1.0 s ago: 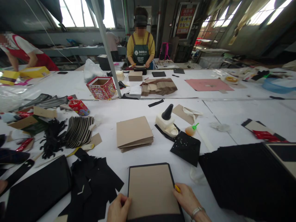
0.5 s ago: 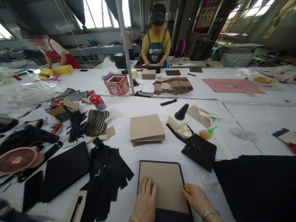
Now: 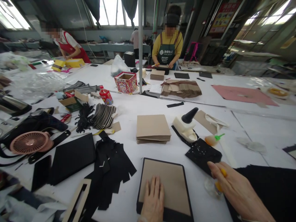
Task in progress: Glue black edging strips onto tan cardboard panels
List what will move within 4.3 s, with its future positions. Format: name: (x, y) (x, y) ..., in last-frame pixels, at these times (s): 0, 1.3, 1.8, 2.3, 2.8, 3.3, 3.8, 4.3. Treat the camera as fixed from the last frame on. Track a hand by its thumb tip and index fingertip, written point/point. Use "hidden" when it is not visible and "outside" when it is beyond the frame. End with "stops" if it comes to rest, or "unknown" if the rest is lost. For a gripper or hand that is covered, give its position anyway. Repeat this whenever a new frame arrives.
yellow-handled glue brush: (221, 178) hidden hidden (147, 156) (174, 172) (191, 202) (193, 185) (194, 173)
black edging strip: hidden hidden (102, 135) (128, 159) (161, 180) (171, 193) (169, 191) (168, 175)
black edging strip: hidden hidden hidden (125, 173) (151, 173) (149, 173) (132, 148) (138, 146)
left hand: (166, 200)/(163, 184) (137, 170)/(139, 169) (100, 137)/(102, 136) (119, 159)/(125, 154) (149, 177)/(145, 181) (154, 152)/(150, 148) (137, 158)/(135, 143) (156, 168)/(152, 169)

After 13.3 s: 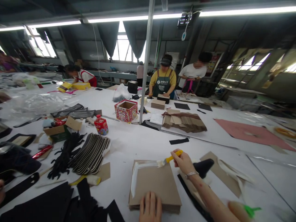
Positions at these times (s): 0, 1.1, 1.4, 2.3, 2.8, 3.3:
yellow-handled glue brush: (170, 158) outside outside outside outside outside
tan cardboard panel: (154, 183) (158, 186) (163, 183) outside outside outside
right hand: (171, 152)/(172, 156) outside outside unknown

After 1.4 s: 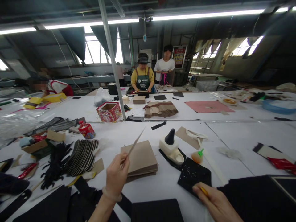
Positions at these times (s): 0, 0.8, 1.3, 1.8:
yellow-handled glue brush: (204, 192) outside outside outside
tan cardboard panel: (133, 147) (149, 201) outside outside

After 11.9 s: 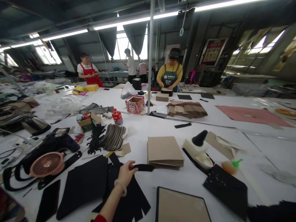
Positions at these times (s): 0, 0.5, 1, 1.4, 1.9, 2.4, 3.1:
yellow-handled glue brush: hidden (207, 220) outside (217, 209) (215, 207) outside (213, 206)
black edging strip: (142, 167) outside (196, 221) (189, 200) (188, 196) (190, 197) (186, 195)
left hand: (137, 168)/(136, 163) (180, 221)/(184, 218) (173, 214)/(163, 221) (167, 193)/(164, 199) (165, 189)/(163, 197) (178, 204)/(177, 185) unknown

